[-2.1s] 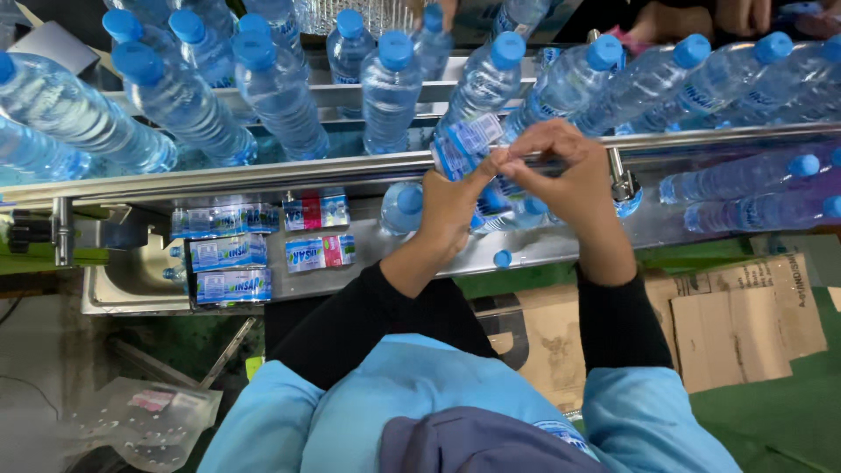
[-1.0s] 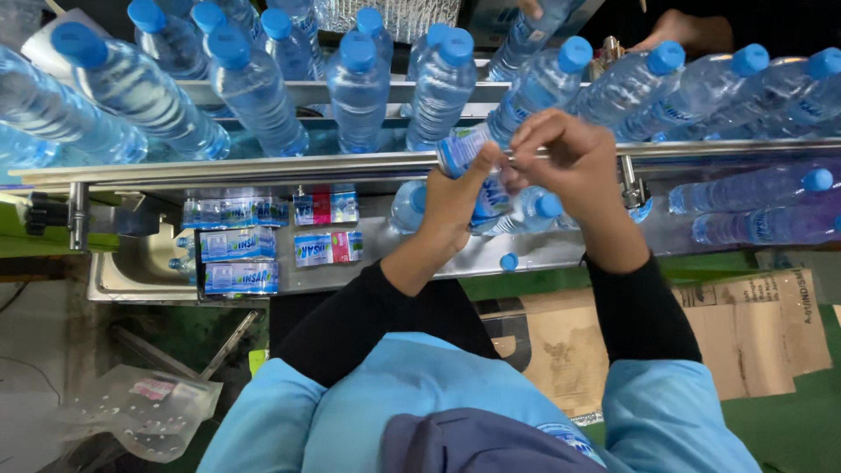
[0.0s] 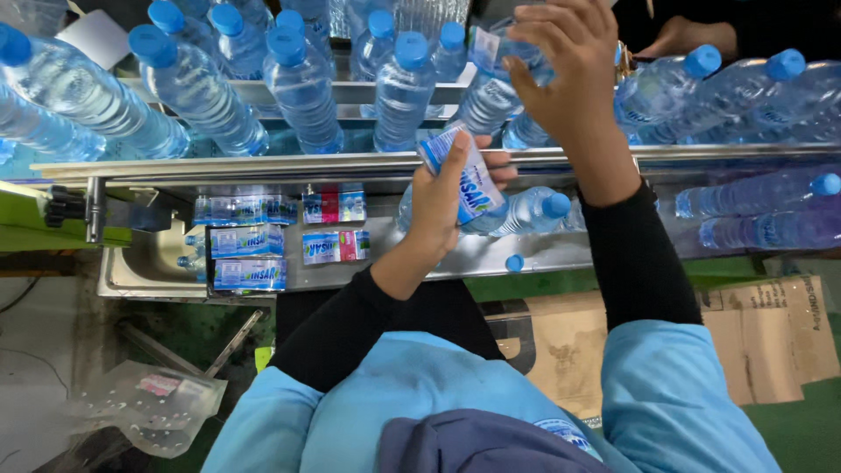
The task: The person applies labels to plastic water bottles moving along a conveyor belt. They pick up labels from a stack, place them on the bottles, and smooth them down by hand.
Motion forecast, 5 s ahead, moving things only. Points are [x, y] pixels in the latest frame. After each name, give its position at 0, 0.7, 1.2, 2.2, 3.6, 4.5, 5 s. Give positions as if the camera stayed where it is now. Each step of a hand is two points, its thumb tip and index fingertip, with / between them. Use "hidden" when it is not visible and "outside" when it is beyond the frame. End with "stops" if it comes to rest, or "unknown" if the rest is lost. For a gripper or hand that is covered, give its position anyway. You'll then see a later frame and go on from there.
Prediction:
stack of blue bottle labels: [465, 179] [500, 176] [502, 178] [480, 179] [481, 184] [464, 182] [484, 175]
left hand: [465, 140]/[491, 143] [519, 153]/[516, 159] [508, 138]/[534, 154] [480, 143]/[508, 154] [487, 152]/[512, 158] [470, 155]/[490, 151] [501, 157]/[501, 156]
right hand: [507, 59]/[510, 42] [545, 134]/[618, 78] [590, 66]/[596, 61] [515, 69]/[524, 64] [547, 104]/[607, 29] [511, 47]/[521, 33] [519, 162]/[565, 103]

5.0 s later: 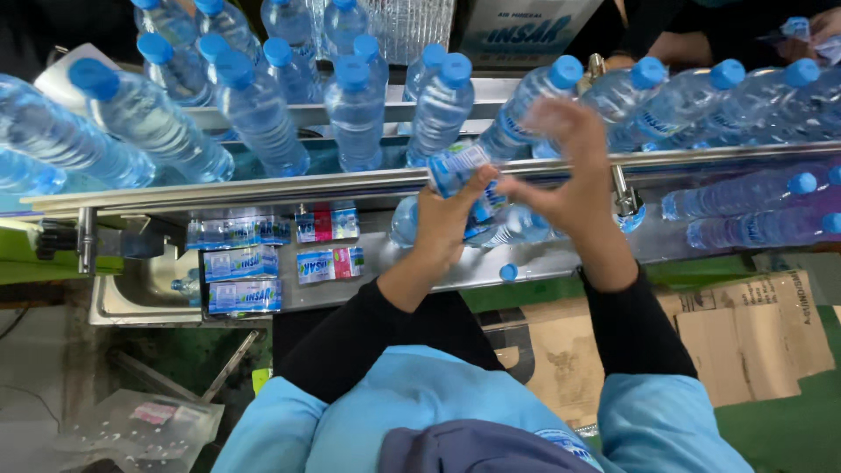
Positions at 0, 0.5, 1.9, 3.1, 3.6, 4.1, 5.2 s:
stack of blue bottle labels: [470, 188] [453, 192] [410, 201] hidden hidden hidden [451, 231]
water bottle with blue cap: [406, 221] [406, 221] [414, 220] hidden [401, 54] hidden hidden
water bottle with blue cap: [519, 225] [519, 225] [520, 219] hidden [439, 34] hidden hidden
water bottle with blue cap: [470, 224] [470, 224] [470, 224] [470, 224] [470, 224] [470, 224] [558, 200]
plastic sleeve label: [460, 166] [529, 64] hidden hidden hidden hidden hidden
left hand: [486, 170]/[486, 169] [447, 158]/[476, 161] [437, 231]/[409, 204] unknown
right hand: [503, 175]/[543, 116] [536, 83]/[542, 87] [528, 237]/[543, 197] unknown

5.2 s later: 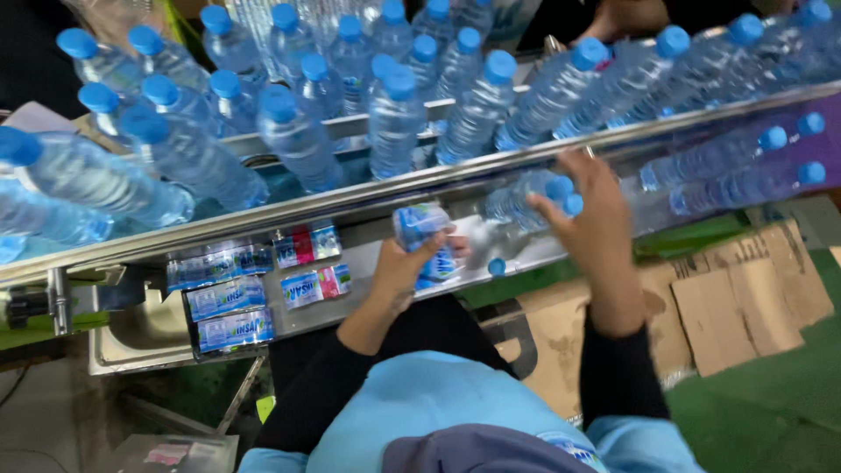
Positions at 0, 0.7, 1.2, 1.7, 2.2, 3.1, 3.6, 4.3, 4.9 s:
stack of blue bottle labels: [427, 243] [424, 213] [478, 166] [506, 183] [501, 169] [529, 166] [519, 170] [524, 160] [513, 178]
water bottle with blue cap: [528, 198] [545, 182] stops
plastic sleeve label: hidden hidden [468, 143] [550, 66] [567, 54] hidden hidden hidden hidden
plastic sleeve label: hidden hidden hidden hidden hidden [527, 138] [563, 57] hidden hidden
plastic sleeve label: hidden hidden hidden hidden hidden hidden hidden [514, 140] [630, 51]
left hand: [447, 237]/[450, 227] [434, 200]/[452, 194] [501, 153]/[499, 153] [508, 136]/[534, 153] [513, 156]/[523, 145] [550, 131]/[542, 152] [527, 153]/[547, 148] [545, 134]/[539, 143] [496, 137]/[535, 150]
right hand: [530, 201]/[558, 159] [489, 54]/[499, 52] [513, 116]/[578, 33] [538, 81]/[543, 78] [546, 56]/[573, 37] [546, 156]/[561, 137] [561, 42]/[567, 42] [553, 151]/[577, 123] [624, 25]/[635, 29]

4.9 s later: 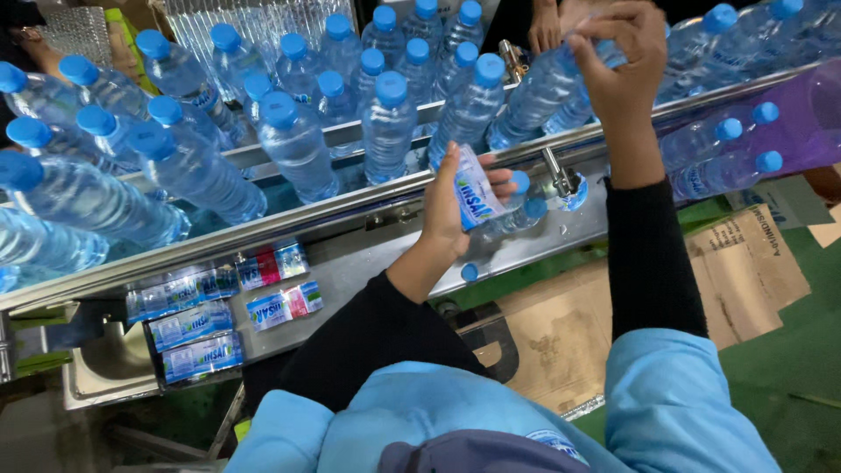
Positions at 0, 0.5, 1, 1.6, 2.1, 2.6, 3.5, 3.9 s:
stack of blue bottle labels: [474, 188] [467, 182] [488, 183] [479, 179] [474, 175] [468, 183] [463, 187] [457, 182]
plastic sleeve label: hidden hidden [481, 155] [563, 62] hidden hidden hidden hidden
plastic sleeve label: hidden hidden hidden hidden [473, 152] [514, 62] hidden hidden
left hand: [453, 148]/[494, 158] [480, 172]/[489, 153] [505, 152]/[496, 157] [484, 156]/[501, 149] [494, 152]/[492, 166] [470, 158]/[496, 156] [466, 154]/[487, 161] [470, 164]/[478, 157]
right hand: [569, 30]/[581, 33] [586, 68]/[653, 21] [506, 174]/[518, 165] [563, 64]/[585, 28] [504, 173]/[510, 166] [508, 65]/[522, 30] [463, 74]/[475, 67] [469, 125]/[521, 37]

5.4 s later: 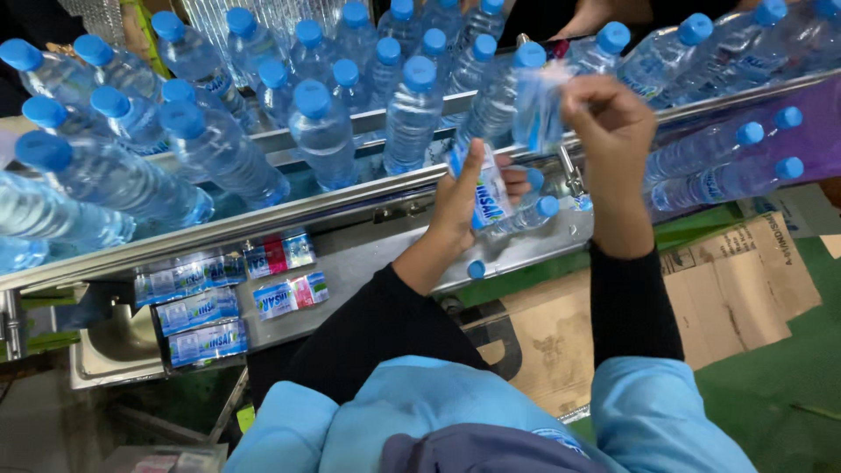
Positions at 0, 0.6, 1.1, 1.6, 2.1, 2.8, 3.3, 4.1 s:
stack of blue bottle labels: [481, 187] [483, 193] [479, 177] [458, 196] [444, 185] [445, 196] [458, 196] [467, 187]
plastic sleeve label: [539, 105] [574, 57] hidden hidden hidden hidden hidden hidden
plastic sleeve label: hidden hidden [475, 154] [457, 65] hidden hidden hidden hidden
plastic sleeve label: hidden hidden hidden hidden [429, 169] [487, 64] [534, 58] hidden
left hand: [479, 145]/[512, 163] [490, 175]/[514, 170] [506, 160]/[495, 164] [467, 156]/[485, 166] [458, 170]/[452, 164] [452, 177]/[470, 164] [470, 180]/[486, 165] [480, 170]/[482, 175]
right hand: [562, 98]/[566, 106] [587, 50]/[605, 20] [501, 179]/[524, 143] [449, 79]/[450, 76] [483, 141]/[547, 63] [480, 81]/[483, 51] [554, 57]/[557, 46] [486, 183]/[498, 161]

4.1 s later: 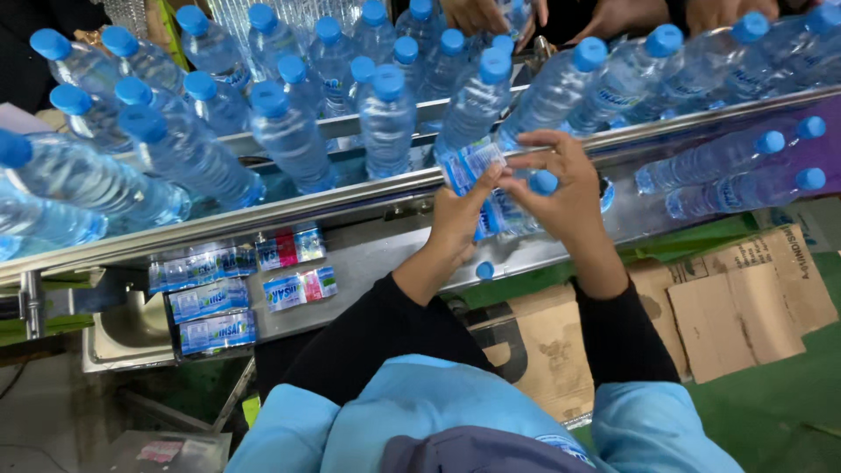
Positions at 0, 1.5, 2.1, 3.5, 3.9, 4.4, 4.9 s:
stack of blue bottle labels: [478, 187] [457, 192] [459, 185] [442, 184] [449, 182] [423, 186] [441, 192]
left hand: [492, 170]/[493, 175] [444, 153]/[486, 165] [475, 167]/[488, 162] [452, 169]/[467, 157] [467, 157]/[472, 170] [429, 168]/[444, 155] [421, 155]/[462, 166]
right hand: [497, 183]/[510, 162] [552, 69]/[552, 71] [524, 113]/[595, 41] [513, 113]/[587, 32] [468, 176]/[478, 172] [443, 111]/[493, 41] [509, 116]/[522, 118]

